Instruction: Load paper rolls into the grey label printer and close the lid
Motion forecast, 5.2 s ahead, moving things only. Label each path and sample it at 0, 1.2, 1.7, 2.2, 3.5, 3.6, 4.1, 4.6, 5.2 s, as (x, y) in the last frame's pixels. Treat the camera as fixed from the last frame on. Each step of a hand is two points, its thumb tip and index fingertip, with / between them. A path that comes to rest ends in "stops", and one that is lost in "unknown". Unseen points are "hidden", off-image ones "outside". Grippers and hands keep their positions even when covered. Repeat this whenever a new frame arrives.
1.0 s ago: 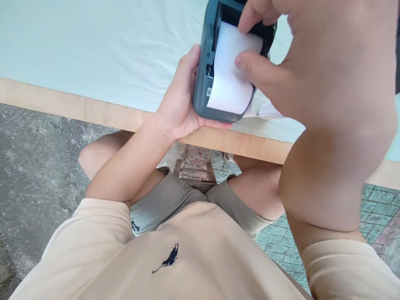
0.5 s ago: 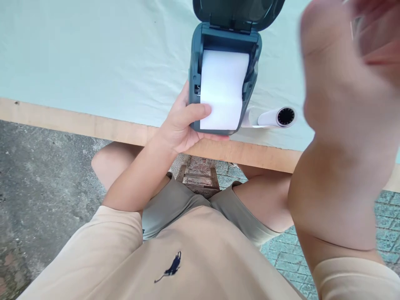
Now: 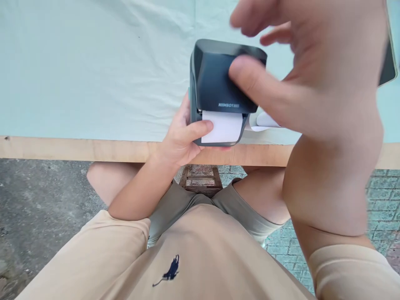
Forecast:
grey label printer: (224, 92) (223, 83) (219, 93) (213, 80) (214, 86) (209, 87) (212, 86) (227, 88) (218, 90)
white paper roll with narrow core: (222, 127) (227, 79) (240, 94) (355, 9) hidden hidden (308, 63) stops
white paper roll with wide black core: (266, 121) (266, 121) (266, 121) (266, 121) (243, 82) (233, 80) (209, 89) (225, 95) (216, 125)
left hand: (216, 117)/(211, 92) (189, 80)/(228, 93) (201, 83)/(228, 94) (179, 68)/(222, 83) (198, 77)/(229, 90) (194, 71)/(230, 91) (193, 80)/(221, 86) (216, 114)/(220, 90) (188, 77)/(222, 90)

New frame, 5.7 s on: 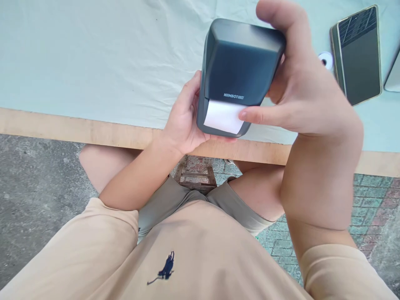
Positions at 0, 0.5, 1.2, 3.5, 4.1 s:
grey label printer: (236, 79) (234, 78) (223, 74) (242, 86) (238, 83)
white paper roll with narrow core: (324, 62) (324, 62) (324, 62) (236, 113) (230, 117)
white paper roll with wide black core: (224, 117) (239, 78) (307, 97) (278, 117) (278, 117)
left hand: (206, 69)/(236, 84) (207, 67)/(238, 85) (185, 58)/(231, 75) (232, 109)/(233, 84) (213, 74)/(241, 83)
right hand: (236, 114)/(253, 12) (255, 80)/(245, 74) (295, 110)/(292, 89) unknown

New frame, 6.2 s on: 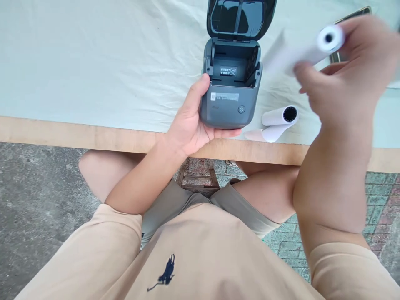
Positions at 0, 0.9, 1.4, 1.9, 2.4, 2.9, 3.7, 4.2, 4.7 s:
grey label printer: (231, 82) (233, 79) (234, 82) (233, 81) (237, 81) (244, 83) (241, 84) stops
white paper roll with wide black core: (279, 117) (321, 91) (252, 77) (255, 67) (239, 82) (238, 116) (233, 119) stops
left hand: (208, 62)/(239, 84) (218, 66)/(241, 79) (227, 78)/(238, 83) (224, 74)/(241, 83) (232, 89)/(232, 81) (240, 108)/(232, 81) (207, 73)/(238, 87) (223, 88)/(234, 82) (225, 79)/(231, 78)

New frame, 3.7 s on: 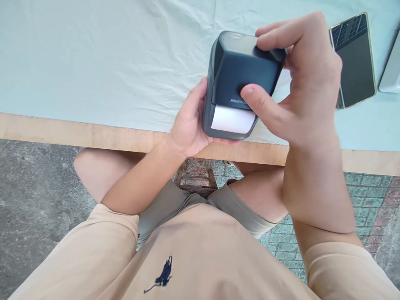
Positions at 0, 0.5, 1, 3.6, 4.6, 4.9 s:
grey label printer: (241, 85) (240, 83) (241, 86) (238, 94) (236, 84) (235, 85)
white paper roll with wide black core: (233, 120) (233, 120) (232, 121) (256, 99) (329, 48) (332, 52)
left hand: (207, 74)/(238, 88) (223, 89)/(234, 83) (225, 80)/(231, 79) (227, 84)/(244, 98) (213, 62)/(240, 89) (216, 67)/(241, 89)
right hand: (240, 99)/(248, 63) (239, 105)/(247, 63) (263, 89)/(254, 64) (255, 105)/(264, 102) (300, 77)/(328, 58) (304, 88)/(307, 56)

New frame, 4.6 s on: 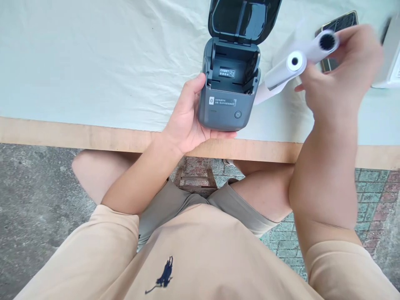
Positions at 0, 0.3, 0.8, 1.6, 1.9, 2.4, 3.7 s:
grey label printer: (230, 83) (229, 84) (230, 83) (233, 82) (236, 88) (237, 87) (241, 87)
white paper roll with narrow core: (286, 69) (286, 69) (281, 74) (267, 93) (253, 81) (244, 84) (246, 88)
left hand: (207, 62)/(235, 88) (210, 67)/(235, 88) (211, 57)/(235, 87) (219, 76)/(235, 91) (226, 85)/(236, 89) (226, 80)/(236, 89) (244, 116)/(233, 90)
right hand: (294, 76)/(319, 56) (298, 86)/(299, 55) (281, 92)/(282, 77) (256, 110)/(274, 68) (254, 98)/(253, 77) (250, 96)/(241, 73) (295, 101)/(278, 101)

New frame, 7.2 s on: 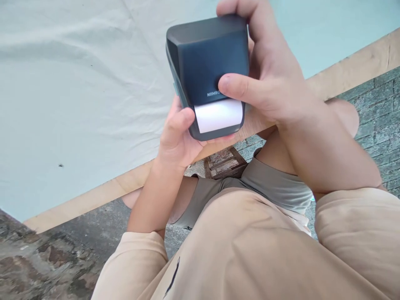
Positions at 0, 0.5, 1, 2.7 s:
grey label printer: (209, 75) (209, 79) (207, 85) (210, 89)
white paper roll with narrow core: (219, 115) (219, 114) (220, 114) (214, 84)
left hand: (189, 85)/(214, 74) (169, 68)/(218, 62) (170, 82)/(209, 53) (173, 82)/(210, 70)

